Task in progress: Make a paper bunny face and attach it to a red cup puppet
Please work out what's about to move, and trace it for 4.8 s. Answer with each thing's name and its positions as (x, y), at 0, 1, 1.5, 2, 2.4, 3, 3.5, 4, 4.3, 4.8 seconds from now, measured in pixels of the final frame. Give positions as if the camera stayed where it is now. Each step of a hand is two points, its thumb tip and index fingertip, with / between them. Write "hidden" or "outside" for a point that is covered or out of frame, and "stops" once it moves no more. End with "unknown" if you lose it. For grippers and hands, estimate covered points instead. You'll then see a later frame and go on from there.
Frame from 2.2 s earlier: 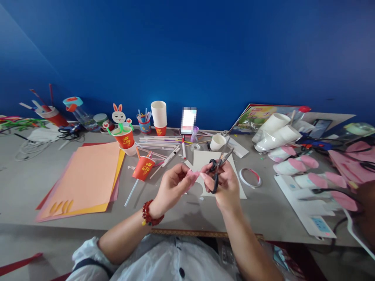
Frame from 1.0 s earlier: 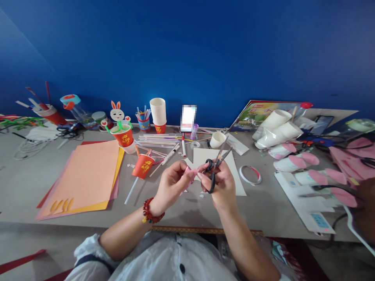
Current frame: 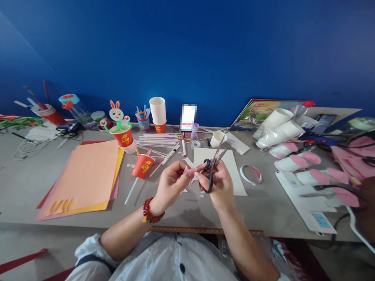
black-handled scissors: (212, 165) (196, 187) (195, 187) (196, 187) (197, 186) (198, 186) (201, 187) stops
pink paper strip: (193, 173) (184, 181) (184, 182) (183, 183) (183, 183) (180, 185) (182, 178) (181, 181) stops
right hand: (195, 174)/(205, 169) (189, 194)/(196, 196) (188, 194)/(197, 195) (189, 194)/(199, 195) (190, 193)/(200, 195) (191, 195)/(202, 197) (193, 196)/(206, 196) (197, 202)/(206, 200) stops

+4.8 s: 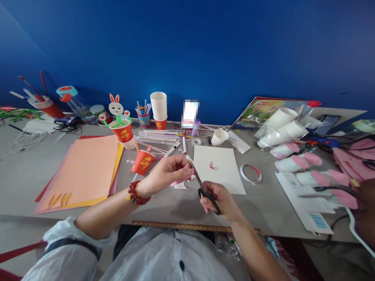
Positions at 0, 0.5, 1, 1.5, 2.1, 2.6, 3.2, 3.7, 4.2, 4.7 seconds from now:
black-handled scissors: (202, 187) (202, 187) (202, 185) (202, 184) (214, 176) (212, 168) (231, 175) (227, 176) (201, 184) (197, 188)
pink paper strip: (180, 180) (180, 180) (179, 179) (177, 179) (187, 170) (194, 177) (196, 168) (183, 163) (180, 159) (178, 159)
left hand: (195, 168)/(187, 173) (195, 169)/(187, 173) (195, 169)/(190, 174) (196, 169)/(189, 173) (196, 171)/(188, 174) (197, 178)/(194, 181) (199, 184)/(200, 177) (200, 174)/(198, 170) (192, 167)/(191, 163) (192, 169)/(193, 166)
right hand: (197, 200)/(207, 198) (197, 200)/(207, 198) (197, 201)/(209, 197) (197, 200)/(211, 196) (203, 191)/(210, 186) (197, 182)/(204, 173) (205, 173)/(214, 172) (202, 172)/(210, 173) (193, 191)/(197, 192) (192, 198)/(198, 199)

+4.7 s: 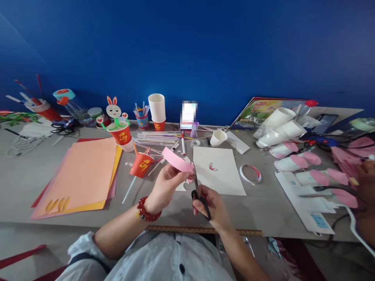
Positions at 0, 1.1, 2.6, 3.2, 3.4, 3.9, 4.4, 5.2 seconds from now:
black-handled scissors: (197, 190) (198, 191) (203, 188) (219, 173) (212, 173) (223, 174) (221, 178) (198, 204)
pink paper strip: (177, 161) (181, 162) (180, 155) (180, 158) (186, 163) (200, 163) (198, 172) (186, 165)
left hand: (191, 172)/(192, 168) (192, 172)/(193, 169) (193, 170)/(195, 171) (192, 175)/(195, 172) (196, 183)/(199, 180) (193, 183)/(194, 182) (195, 179)/(192, 182) (185, 173)/(182, 175)
right hand: (191, 201)/(197, 201) (191, 199)/(201, 202) (195, 199)/(211, 197) (205, 185)/(207, 180) (198, 184)/(201, 173) (199, 179)/(208, 174) (196, 178)/(204, 175) (196, 215)/(201, 216)

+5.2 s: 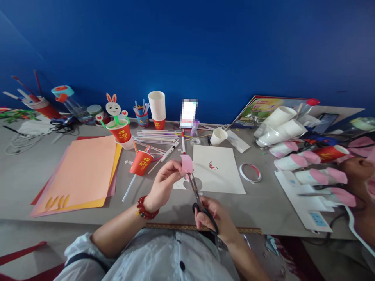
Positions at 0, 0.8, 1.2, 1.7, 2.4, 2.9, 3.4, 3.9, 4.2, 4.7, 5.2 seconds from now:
black-handled scissors: (198, 202) (197, 196) (196, 194) (197, 192) (199, 191) (200, 192) (212, 192) (228, 192) (216, 174) (236, 160) (216, 126)
pink paper strip: (186, 163) (192, 166) (193, 165) (194, 166) (195, 167) (197, 166) (196, 165) (192, 168) (197, 171) (218, 162) (212, 130)
left hand: (185, 172)/(182, 173) (190, 175)/(185, 178) (190, 175)/(186, 178) (191, 175)/(187, 176) (192, 174)/(189, 176) (192, 174)/(190, 175) (193, 173)/(191, 175) (191, 173)/(186, 175) (194, 182)/(189, 186) (184, 184)/(184, 187) (188, 183)/(185, 188)
right hand: (196, 213)/(200, 214) (191, 203)/(197, 206) (191, 202)/(197, 206) (191, 203)/(198, 206) (191, 204)/(201, 204) (192, 204)/(203, 203) unknown

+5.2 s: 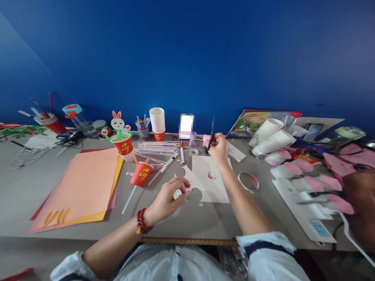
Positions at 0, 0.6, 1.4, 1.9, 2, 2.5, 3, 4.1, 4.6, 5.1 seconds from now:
black-handled scissors: (212, 137) (212, 161) (202, 182) (208, 179) (207, 179) (206, 181) (196, 201) (196, 200) (197, 198) (199, 196)
pink paper strip: (207, 140) (194, 152) stops
small pink paper cutout: (189, 190) (189, 188) (190, 189) (190, 188) (190, 189) (187, 183) stops
left hand: (187, 191)/(185, 197) (190, 187)/(185, 194) (191, 190)/(187, 193) (189, 189)/(189, 190) (188, 188)/(189, 189) (187, 181)/(185, 186) (188, 179)/(185, 185) stops
right hand: (208, 138)/(212, 137) (203, 164)/(208, 160) (191, 194)/(195, 185) (193, 187)/(198, 181) (194, 185)/(198, 181) (192, 188)/(196, 185) (189, 210)/(194, 211) (189, 208)/(199, 210) (190, 210)/(202, 209) (191, 206)/(204, 206)

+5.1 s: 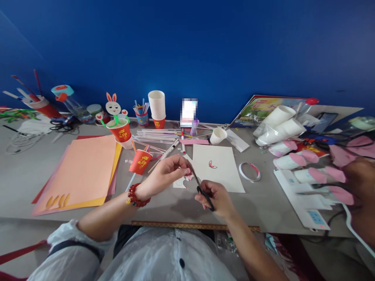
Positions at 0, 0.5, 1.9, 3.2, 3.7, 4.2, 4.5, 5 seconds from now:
black-handled scissors: (200, 186) (210, 171) (199, 190) (198, 188) (200, 188) (202, 187) (202, 185) (207, 179)
left hand: (190, 170)/(186, 173) (192, 177)/(190, 181) (192, 171)/(188, 174) (191, 170)/(187, 173) (192, 171)/(188, 174) (193, 172)/(188, 174) (193, 170)/(188, 173) (184, 171)/(182, 174)
right hand: (192, 196)/(204, 196) (191, 180)/(199, 173) (192, 199)/(195, 199) (189, 197)/(200, 198) (191, 199)/(204, 198) (193, 199)/(207, 197) (194, 195)/(207, 194) (206, 185)/(213, 184)

